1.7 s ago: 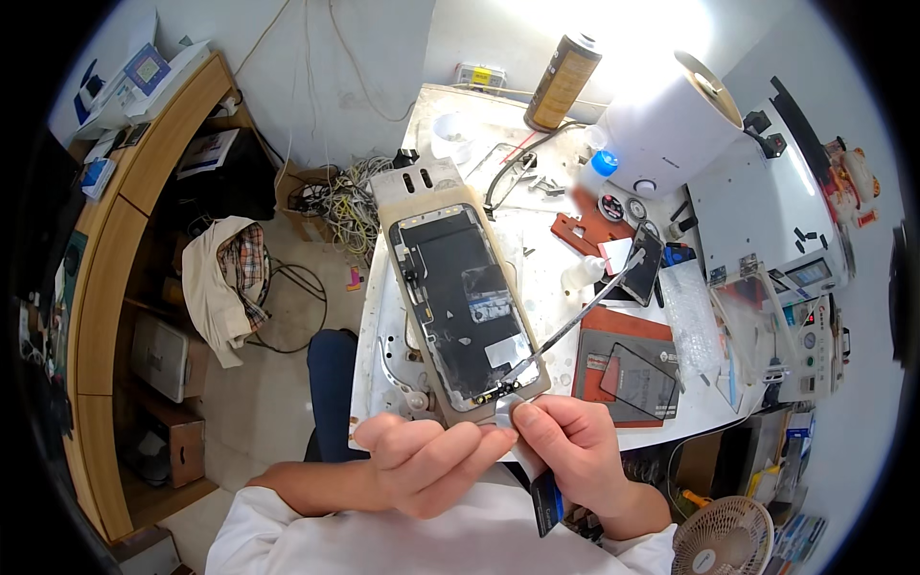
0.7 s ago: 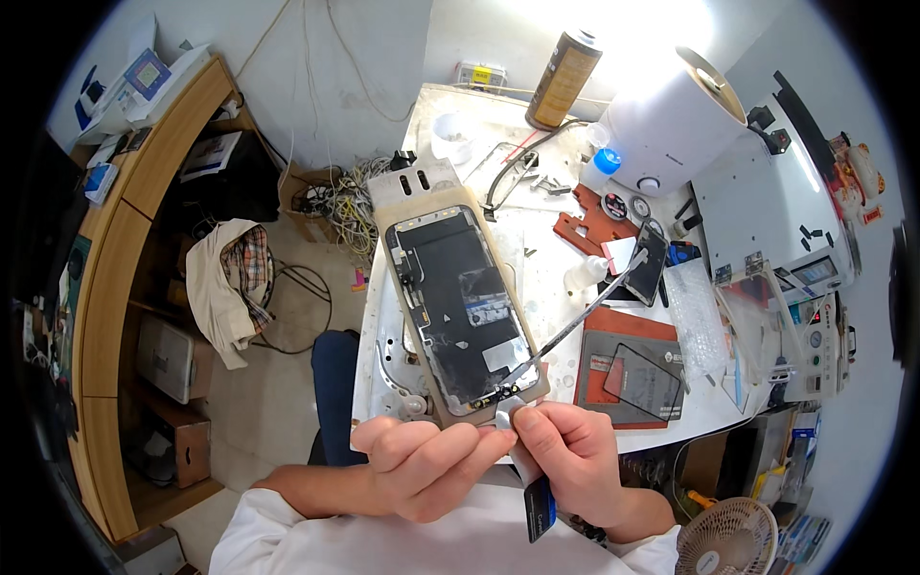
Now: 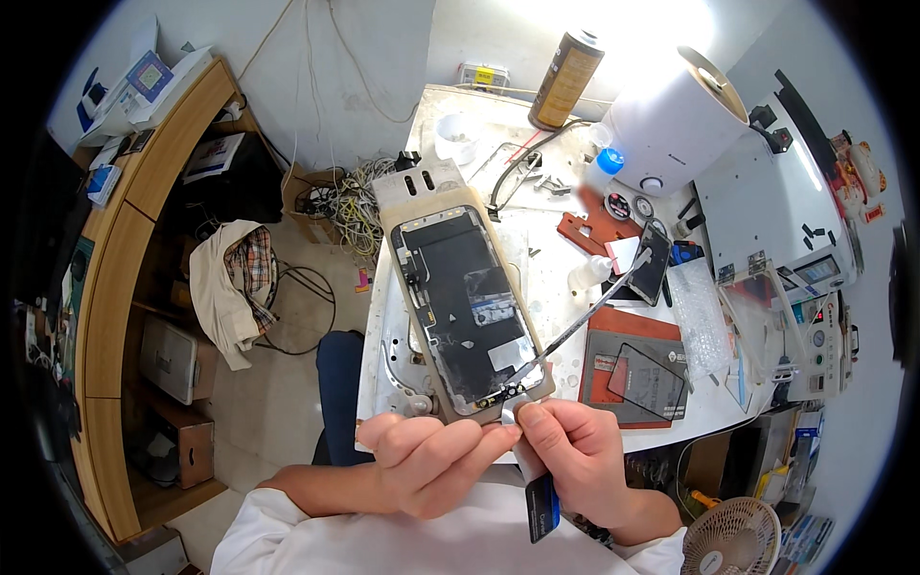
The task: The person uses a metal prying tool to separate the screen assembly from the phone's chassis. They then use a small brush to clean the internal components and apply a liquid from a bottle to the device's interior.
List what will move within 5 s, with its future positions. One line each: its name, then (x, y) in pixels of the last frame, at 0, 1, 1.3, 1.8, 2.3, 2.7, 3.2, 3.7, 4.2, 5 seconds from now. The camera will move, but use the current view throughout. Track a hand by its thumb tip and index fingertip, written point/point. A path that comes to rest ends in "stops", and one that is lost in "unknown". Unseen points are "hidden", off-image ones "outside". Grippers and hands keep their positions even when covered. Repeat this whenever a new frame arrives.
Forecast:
flat metal pry blade with blue-black handle: (532, 470) (525, 473) (527, 469) (527, 469) (525, 475) (523, 476) (515, 479) (509, 477) (519, 474) (526, 467)
left hand: (485, 437)/(501, 428) (485, 446)/(499, 429) (480, 435)/(500, 431) (488, 450)/(500, 427) (484, 439)/(496, 438) (482, 436)/(496, 439) (479, 447)/(490, 432) (471, 456)/(484, 431) (465, 446)/(491, 437) (471, 440)/(500, 429)
right hand: (528, 409)/(515, 450) (521, 415)/(510, 449) (524, 410)/(512, 447) (522, 412)/(514, 448) (516, 415)/(513, 457) (511, 414)/(512, 460) (510, 418)/(503, 462) (511, 419)/(500, 457) (519, 418)/(506, 455) (524, 407)/(511, 443)

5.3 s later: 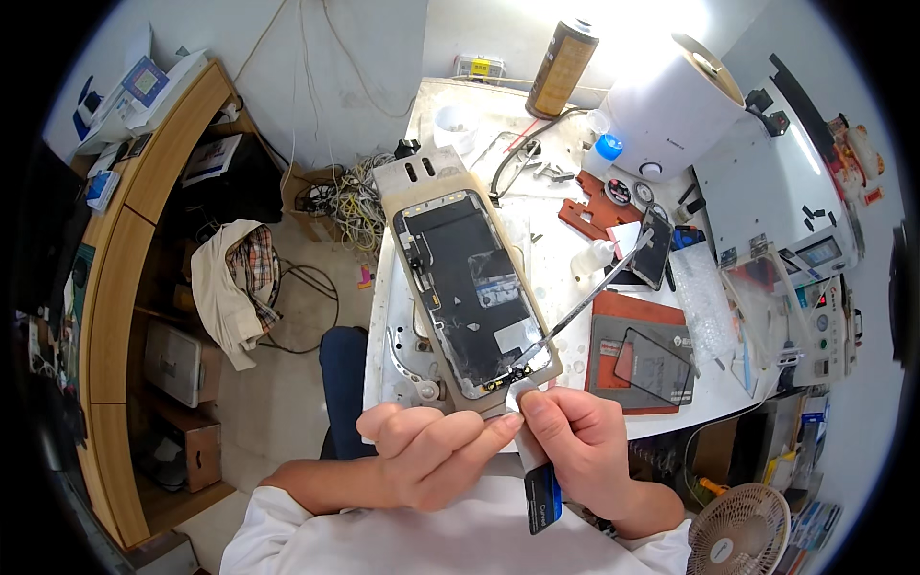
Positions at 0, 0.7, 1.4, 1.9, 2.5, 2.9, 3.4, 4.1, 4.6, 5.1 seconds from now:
small white squeeze bottle: (592, 257) (592, 257) (594, 261) (608, 372) (574, 372) (572, 372) (613, 265) (594, 253) stops
left hand: (491, 436)/(506, 413) (471, 434)/(495, 426) (492, 440)/(516, 416) (496, 431)/(517, 420) (503, 435)/(521, 420) (505, 437)/(521, 419) (497, 437)/(517, 417) (503, 440)/(517, 417) stops
right hand: (530, 398)/(516, 433) (518, 404)/(503, 437) (588, 272)/(634, 231) (617, 368)/(622, 342) (590, 379)/(576, 364) (592, 382)/(578, 367) (606, 276)/(626, 250) (534, 426)/(542, 454) (539, 416)/(537, 451) (545, 415)/(541, 449)

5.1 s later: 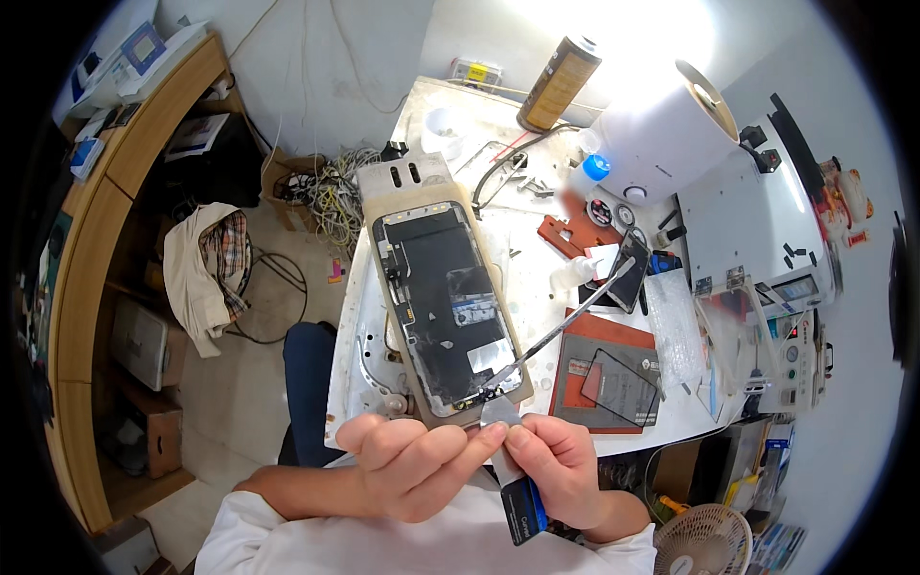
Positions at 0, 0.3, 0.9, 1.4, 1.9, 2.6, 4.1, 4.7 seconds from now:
flat metal pry blade with blue-black handle: (512, 471) (508, 471) (508, 468) (504, 473) (490, 480) (490, 479) (481, 469) (538, 442)
left hand: (473, 451)/(491, 424) (469, 442)/(487, 426) (470, 441)/(490, 420) (462, 438)/(483, 429) (455, 451)/(465, 430) (459, 451)/(468, 426) (416, 408)/(415, 400) (413, 403)/(407, 399)
right hand: (513, 433)/(507, 466) (509, 428)/(505, 464) (509, 422)/(499, 458) (501, 431)/(498, 467) (485, 438)/(484, 473) (487, 434)/(480, 468) (479, 430)/(459, 440) (527, 415)/(525, 405)

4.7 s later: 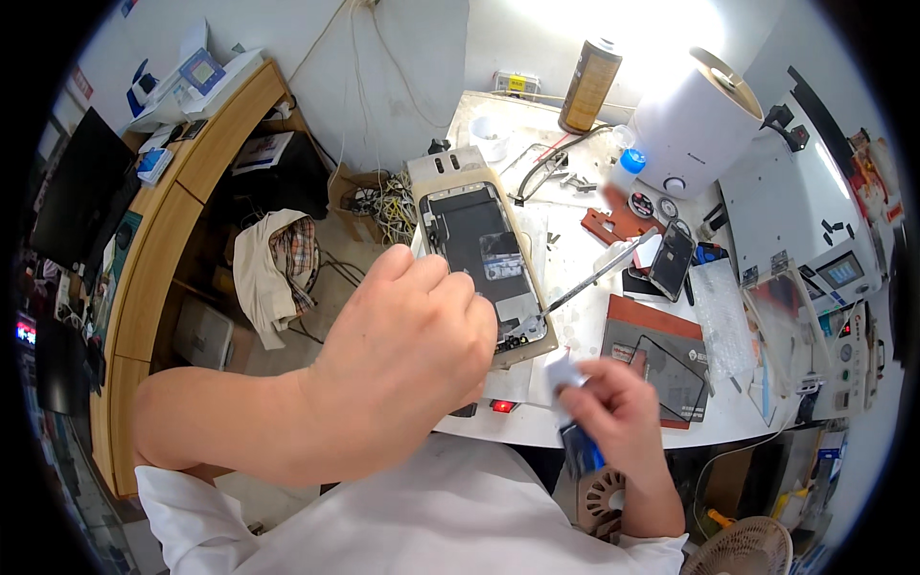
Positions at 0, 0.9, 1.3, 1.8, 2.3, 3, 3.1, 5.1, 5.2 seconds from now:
flat metal pry blade with blue-black handle: (574, 417) (592, 345) stops
thin double-ended metal spudger: (589, 280) (583, 289) (581, 292) (580, 292) (585, 290) (637, 405) (630, 426) (497, 453) (497, 453)
left hand: (451, 358)/(443, 349) (463, 355)/(453, 345) (463, 362)/(451, 347) (461, 363)/(448, 349) (457, 362)/(449, 347) (459, 352)/(449, 336) stops
right hand: (565, 389)/(564, 382) (564, 307)/(576, 295) (564, 309)/(575, 296) (564, 309)/(575, 296) (567, 309)/(580, 295) (620, 379)/(599, 362) (609, 399)/(587, 382) (499, 416)/(498, 400) (498, 412)/(497, 399)

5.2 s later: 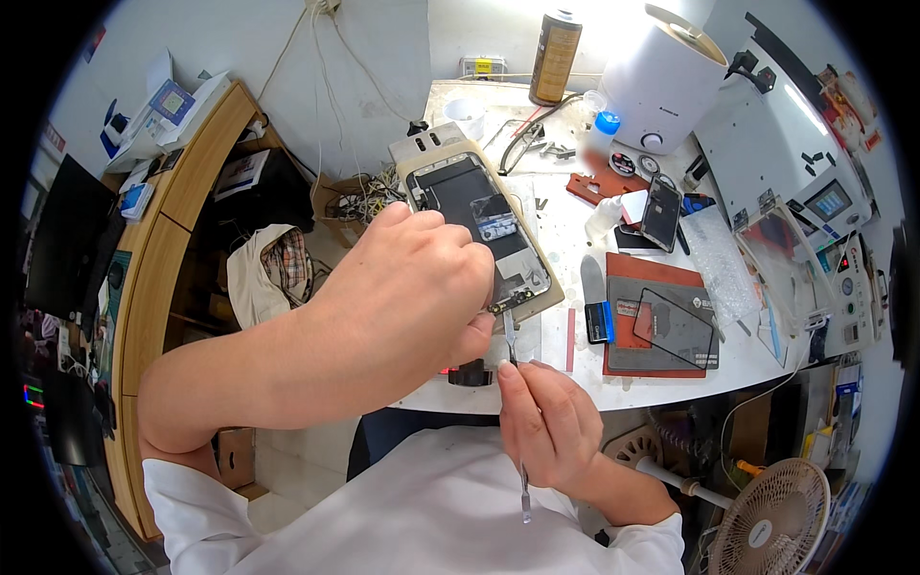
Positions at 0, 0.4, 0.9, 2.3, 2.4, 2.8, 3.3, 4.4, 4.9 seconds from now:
thin double-ended metal spudger: (519, 418) (524, 421) (518, 415) (565, 412) (567, 410) (573, 412) (629, 427) (639, 304) (639, 304)
left hand: (462, 317)/(451, 302) (464, 318)/(450, 303) (463, 316)/(451, 304) (466, 319)/(455, 304) (472, 323)/(465, 299) (492, 323)/(497, 294) (497, 307)/(487, 293) (420, 114)/(426, 129) (437, 118)/(443, 134)
right hand: (513, 380)/(510, 363) (519, 386)/(514, 364) (512, 382)/(505, 362) (533, 372)/(533, 355) (536, 371)/(536, 354) (539, 371)/(537, 355) (575, 371)/(575, 359) (594, 294)/(619, 284) (587, 294)/(589, 287)

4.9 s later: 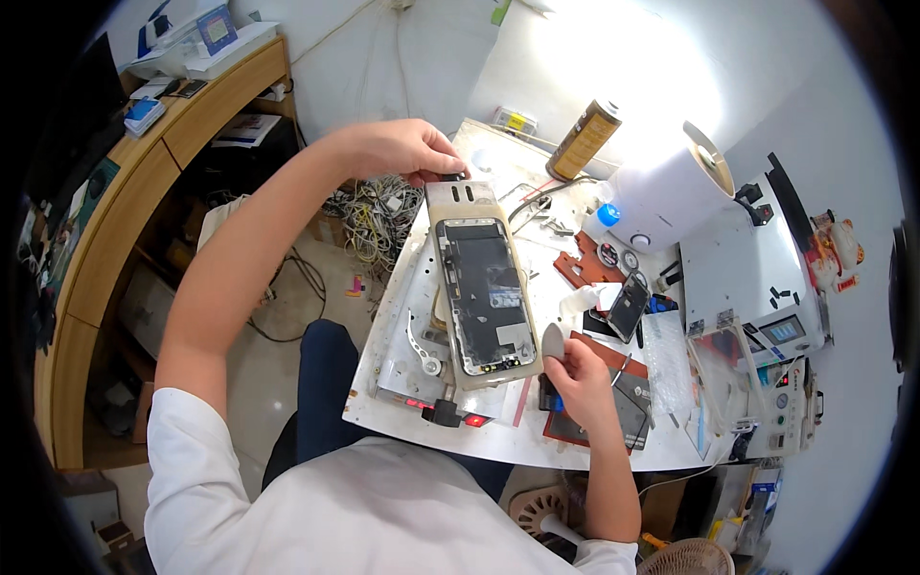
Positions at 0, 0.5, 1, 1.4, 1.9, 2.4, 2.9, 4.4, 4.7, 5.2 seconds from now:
flat metal pry blade with blue-black handle: (552, 367) (605, 235) (483, 167) (592, 240) (533, 339) (499, 322) (498, 315) (492, 305) (485, 315) (481, 316)
phone screen assembly: (486, 295) (486, 295) (475, 293) (479, 294) (485, 293) (482, 283) (475, 287) (470, 314) stops
beige rotating screen holder plate: (483, 285) (483, 285) (476, 281) (490, 285) (494, 285) (470, 310) stops
curved silver locking lever: (415, 344) (407, 349) (391, 378) stops
left hand: (467, 166)/(464, 180) (388, 346)/(396, 318) (358, 372)/(361, 349) (399, 330)/(411, 309) (408, 347)/(421, 326) (398, 326)/(406, 313) (388, 324)/(396, 315) (411, 315)/(415, 303) (399, 314)/(402, 302) (403, 327)/(413, 317)
right hand: (545, 361)/(547, 355) (579, 248)/(591, 242) (473, 173)/(494, 182) (564, 217)/(573, 231) (512, 369)/(530, 324) (504, 348)/(496, 297) (505, 344)/(504, 299) (497, 326)/(476, 300) (491, 338)/(467, 310) (496, 334)/(459, 311)

